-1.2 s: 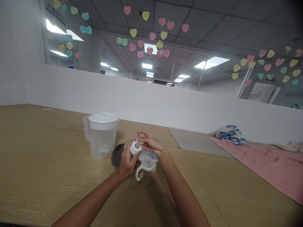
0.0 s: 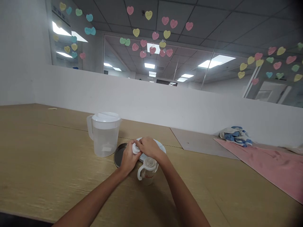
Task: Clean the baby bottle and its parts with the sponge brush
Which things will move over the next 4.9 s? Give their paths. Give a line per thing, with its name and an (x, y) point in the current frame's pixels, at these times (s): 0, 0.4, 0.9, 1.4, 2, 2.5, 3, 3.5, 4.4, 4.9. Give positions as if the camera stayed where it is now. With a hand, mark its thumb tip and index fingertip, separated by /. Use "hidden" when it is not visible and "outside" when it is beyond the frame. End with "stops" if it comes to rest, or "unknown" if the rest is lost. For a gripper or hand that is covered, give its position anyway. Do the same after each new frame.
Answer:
white screw collar ring: (136, 148) (134, 147) (138, 147) (146, 145) (150, 162) (152, 162) (152, 161) (152, 163) (152, 162) (153, 160)
clear silicone nipple with straw: (150, 162) (150, 162) (150, 162) (150, 162) hidden hidden (153, 157) (153, 157) stops
left hand: (140, 150)/(137, 143) (138, 147)/(135, 143) (142, 149)/(139, 143) (143, 150)/(144, 143) (151, 168)/(150, 157) (152, 171)/(152, 151) (152, 172)/(150, 157) (153, 174)/(151, 148) (150, 173)/(153, 148) (129, 143)/(133, 140)
right hand: (135, 140)/(139, 149) (134, 140)/(135, 144) (138, 140)/(144, 146) (146, 138)/(152, 145) (153, 159)/(147, 157) (151, 158)/(149, 154) (151, 156)/(155, 155) (148, 158)/(149, 149) (150, 158)/(149, 156) (152, 164)/(153, 153)

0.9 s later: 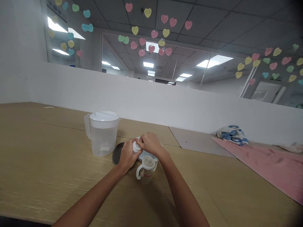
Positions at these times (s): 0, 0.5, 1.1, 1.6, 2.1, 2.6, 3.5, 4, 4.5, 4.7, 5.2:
white screw collar ring: (137, 146) (144, 145) (148, 161) stops
clear silicone nipple with straw: (149, 161) (149, 161) hidden hidden (151, 157) stops
clear dome bottle cap: hidden hidden (127, 150) (127, 150) (127, 150) (127, 150) (127, 150) (126, 145) (125, 147) (130, 137) (150, 155)
left hand: (140, 148)/(138, 142) (141, 150)/(142, 143) (149, 167)/(149, 156) (150, 171)/(150, 151) (150, 171)/(148, 156) (151, 173)/(150, 147) (149, 172)/(151, 148) (128, 142)/(131, 139) (127, 146)/(127, 141) (131, 142)/(125, 134) (147, 160)/(149, 150)
right hand: (137, 139)/(142, 145) (145, 137)/(150, 144) (152, 158)/(146, 157) (149, 157)/(147, 153) (149, 155)/(153, 155) (146, 157)/(148, 149) (148, 158)/(147, 156) (150, 163)/(151, 152) (150, 163)/(152, 152) (148, 163)/(153, 151) (147, 164)/(154, 149)

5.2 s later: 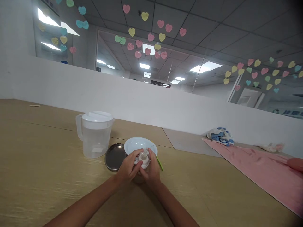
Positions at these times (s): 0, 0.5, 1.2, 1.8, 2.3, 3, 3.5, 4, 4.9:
clear dome bottle cap: (144, 155) (144, 156) (145, 155) (148, 155) (149, 154) (157, 150) (169, 148) (155, 150) hidden
left hand: (141, 161)/(143, 151) (139, 160)/(142, 152) (138, 159)/(142, 152) (144, 172)/(142, 149) (144, 170)/(142, 147) (145, 172)/(149, 154) (145, 171)/(146, 155) stops
right hand: (141, 164)/(148, 149) (141, 161)/(145, 150) (139, 161)/(144, 151) (144, 160)/(151, 147) (147, 155)/(147, 150) (156, 153)/(157, 146) (169, 149)/(169, 145) (154, 154)/(156, 146) (150, 154)/(149, 150)

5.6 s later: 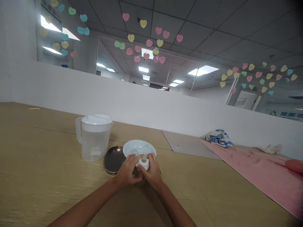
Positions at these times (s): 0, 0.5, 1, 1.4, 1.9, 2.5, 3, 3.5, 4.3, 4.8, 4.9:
white screw collar ring: (143, 163) (144, 163) (144, 163) (144, 161) (156, 153) (171, 152) (173, 153) (170, 151) (167, 152) stops
clear silicone nipple with straw: (144, 158) (145, 158) (145, 157) (145, 156) (156, 152) (172, 154) (174, 156) (171, 154) (167, 153) (170, 152) (169, 152)
right hand: (140, 164)/(143, 160) (144, 163)/(141, 160) (145, 163)/(146, 152) (151, 160)/(150, 150) (153, 157)/(157, 147) (165, 152)/(175, 150) (167, 150)/(180, 153) (164, 147)/(176, 151) (160, 147)/(171, 152) (164, 146)/(174, 151) (163, 147)/(173, 151)

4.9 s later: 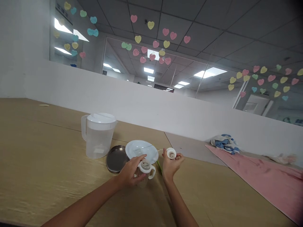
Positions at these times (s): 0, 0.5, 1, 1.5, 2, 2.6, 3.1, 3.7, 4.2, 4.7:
white screw collar ring: (171, 154) (158, 155) (156, 154) (160, 153) (160, 153) (156, 156) (157, 155) (153, 155) (157, 154) (160, 155)
clear silicone nipple with straw: (172, 155) (159, 155) (160, 153) (163, 153) (165, 153) (160, 153) (161, 154) (157, 153) (159, 154) (160, 154)
right hand: (166, 149)/(176, 154) (153, 154)/(160, 153) (154, 153)/(158, 151) (159, 151)/(158, 153) (161, 152)/(159, 153) (156, 153)/(154, 154) (157, 154)/(157, 155) (153, 155)/(153, 155) (154, 155)/(157, 154) (159, 157)/(157, 152)

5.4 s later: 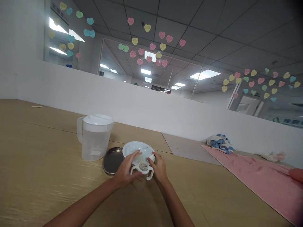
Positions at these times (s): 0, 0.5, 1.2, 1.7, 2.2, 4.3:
translucent plastic pitcher with white lid: (96, 137) (106, 138) (118, 138) (118, 138) (119, 134) hidden
right hand: (149, 158)/(152, 153) (150, 158)/(151, 153) (150, 158)/(150, 156) (150, 158)/(150, 156) (150, 158)/(150, 157) (157, 165)/(157, 161)

